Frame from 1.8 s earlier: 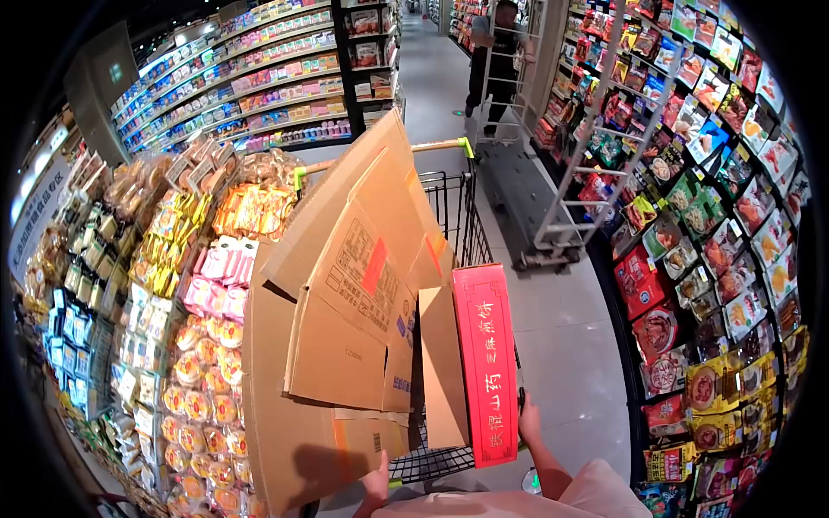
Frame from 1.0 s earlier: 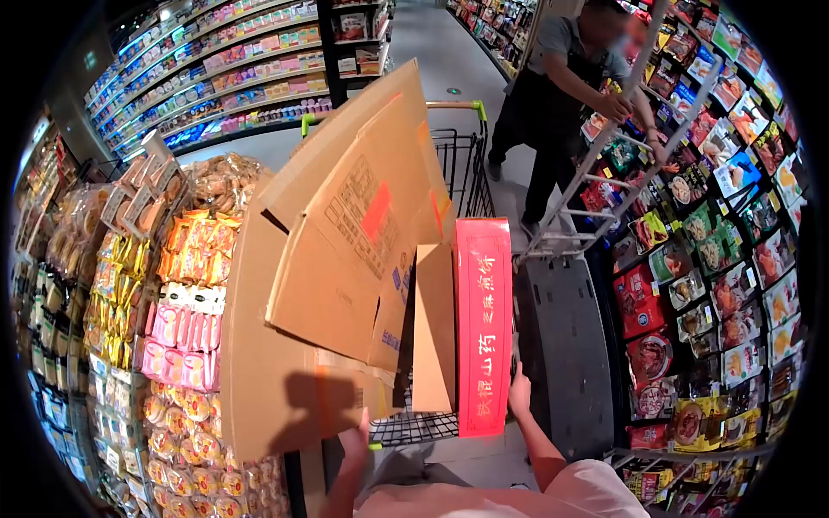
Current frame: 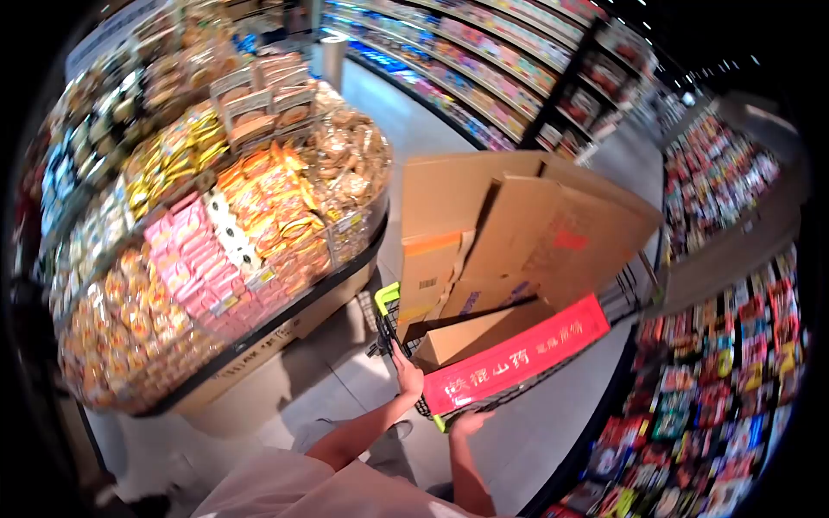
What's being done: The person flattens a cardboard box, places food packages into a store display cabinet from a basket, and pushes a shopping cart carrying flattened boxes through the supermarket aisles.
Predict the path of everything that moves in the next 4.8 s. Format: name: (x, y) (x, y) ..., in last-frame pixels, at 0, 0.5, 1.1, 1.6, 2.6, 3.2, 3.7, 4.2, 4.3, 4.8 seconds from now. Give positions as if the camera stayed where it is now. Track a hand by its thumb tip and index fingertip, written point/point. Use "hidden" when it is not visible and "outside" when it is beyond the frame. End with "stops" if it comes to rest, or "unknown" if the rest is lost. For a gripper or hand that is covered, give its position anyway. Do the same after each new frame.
shopping cart loaded with cardboard boxes: (505, 317) (517, 282) (555, 269) (576, 254) (616, 230) (623, 200) (620, 180) (639, 172) (642, 170) (652, 162)
left hand: (413, 367)/(390, 342) (428, 289)/(414, 264) (466, 267)/(468, 272) (550, 317)/(549, 316) (605, 261)/(603, 260) (601, 192)/(598, 175) (598, 187)/(596, 182) (621, 173)/(620, 171) (626, 171)/(623, 168) (643, 161)/(642, 162)
right hand: (477, 406)/(495, 410) (479, 371)/(483, 371) (658, 356)/(663, 346) (664, 348)/(669, 348) (643, 292)/(646, 293) (640, 246)/(644, 256) (636, 221)/(635, 225) (650, 201)/(649, 204) (653, 197)/(653, 200) (662, 189)/(662, 191)

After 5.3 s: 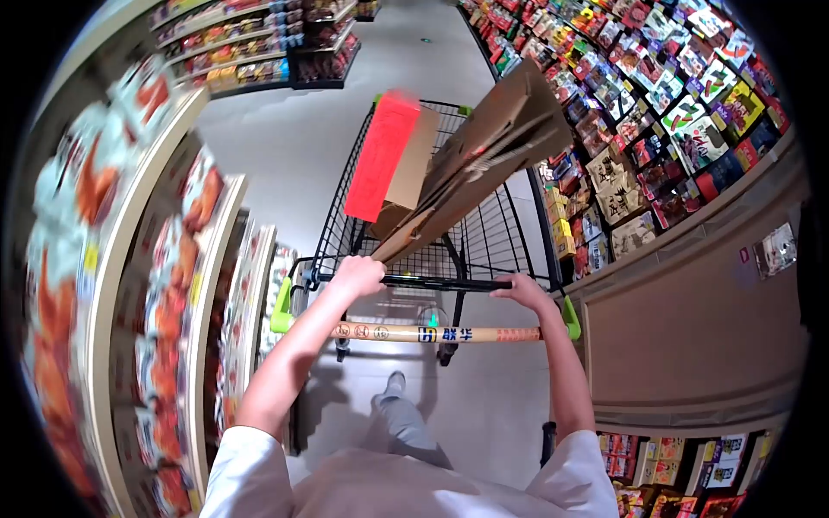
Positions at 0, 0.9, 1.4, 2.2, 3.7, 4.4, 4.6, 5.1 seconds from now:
shopping cart loaded with cardboard boxes: (427, 218) (442, 40) (446, 12) outside outside stops
left hand: (382, 290)/(378, 275) (419, 58)/(416, 59) (434, 22)/(427, 24) outside outside stops
right hand: (493, 297)/(496, 283) (473, 68)/(474, 70) (466, 29)/(467, 31) (459, 3)/(460, 5) outside stops

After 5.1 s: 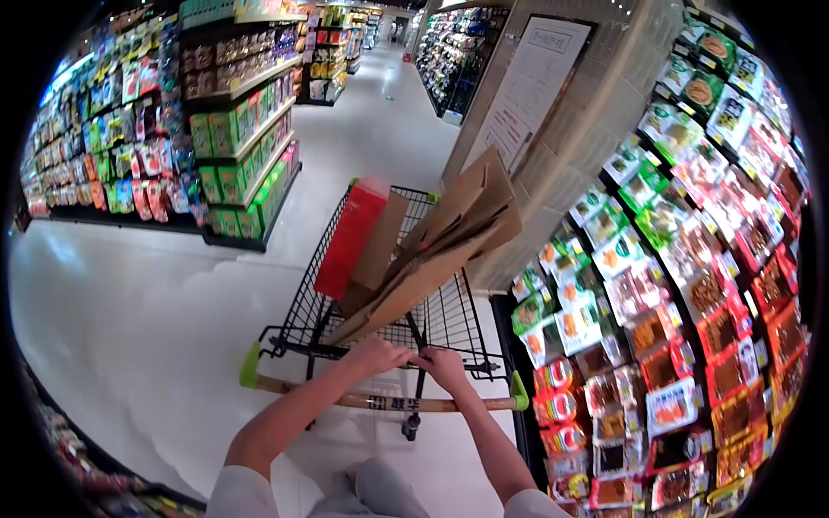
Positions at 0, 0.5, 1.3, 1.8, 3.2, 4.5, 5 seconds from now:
shopping cart loaded with cardboard boxes: (391, 287) (391, 140) (399, 80) (402, 67) (395, 47) (410, 40) (424, 40)
left hand: (404, 360)/(401, 355) (389, 169)/(384, 167) (394, 88)/(391, 90) (394, 70)/(393, 72) (386, 48)/(385, 48) (402, 39)/(400, 38) (415, 38)/(413, 38)
right hand: (412, 360)/(424, 360) (394, 178)/(403, 184) (394, 93)/(400, 100) (395, 75)/(398, 80) (384, 50)/(385, 53) (399, 40)/(399, 42) (413, 39)/(413, 41)

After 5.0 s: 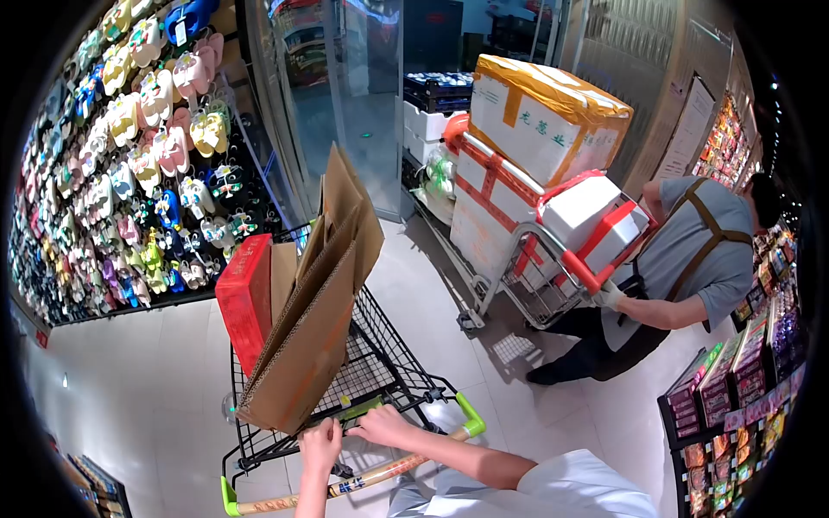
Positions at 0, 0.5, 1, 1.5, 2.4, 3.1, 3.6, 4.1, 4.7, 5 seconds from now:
shopping cart loaded with cardboard boxes: (330, 356) (273, 270) (250, 211) (259, 164) (301, 118) (341, 110) (371, 99) (377, 101) (373, 98) (369, 98)
left hand: (335, 422)/(331, 434) (264, 324)/(259, 335) (231, 237)/(224, 244) (241, 180)/(234, 184) (288, 124)/(284, 126) (334, 114)/(331, 115) (369, 102)/(368, 103) (378, 103)/(377, 104) (372, 100)/(371, 101) (366, 99)/(365, 100)
right hand: (349, 433)/(371, 428) (275, 340)/(297, 341) (234, 250)/(248, 255) (241, 188)/(250, 192) (287, 128)/(292, 132) (333, 115)/(336, 119) (369, 104)/(372, 107) (379, 106)/(382, 108) (374, 103)/(376, 105) (369, 103)/(372, 104)

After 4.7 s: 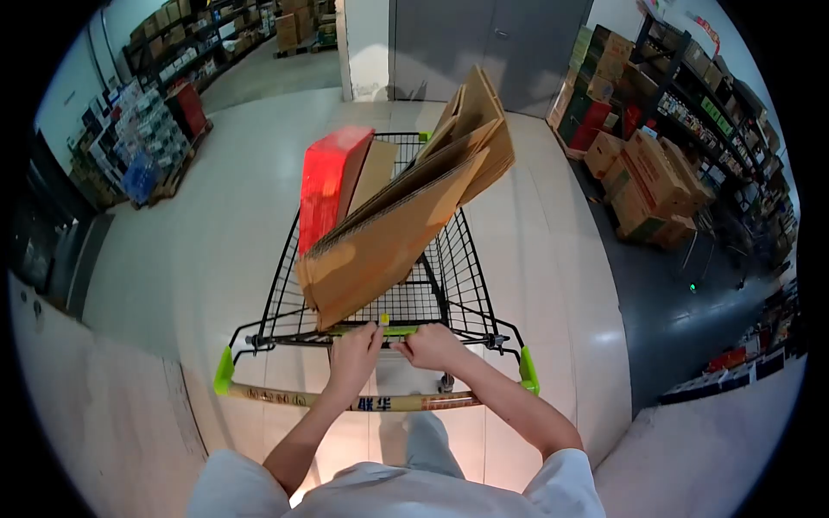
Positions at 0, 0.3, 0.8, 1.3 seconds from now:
shopping cart loaded with cardboard boxes: (376, 256) (340, 173) (312, 83) (285, 47)
left hand: (380, 331)/(372, 338) (318, 221)/(321, 227) (310, 113)/(306, 121) (260, 80)/(258, 81)
right hand: (396, 345)/(421, 350) (351, 242)/(370, 246) (333, 107)/(347, 109) (325, 50)/(333, 52)

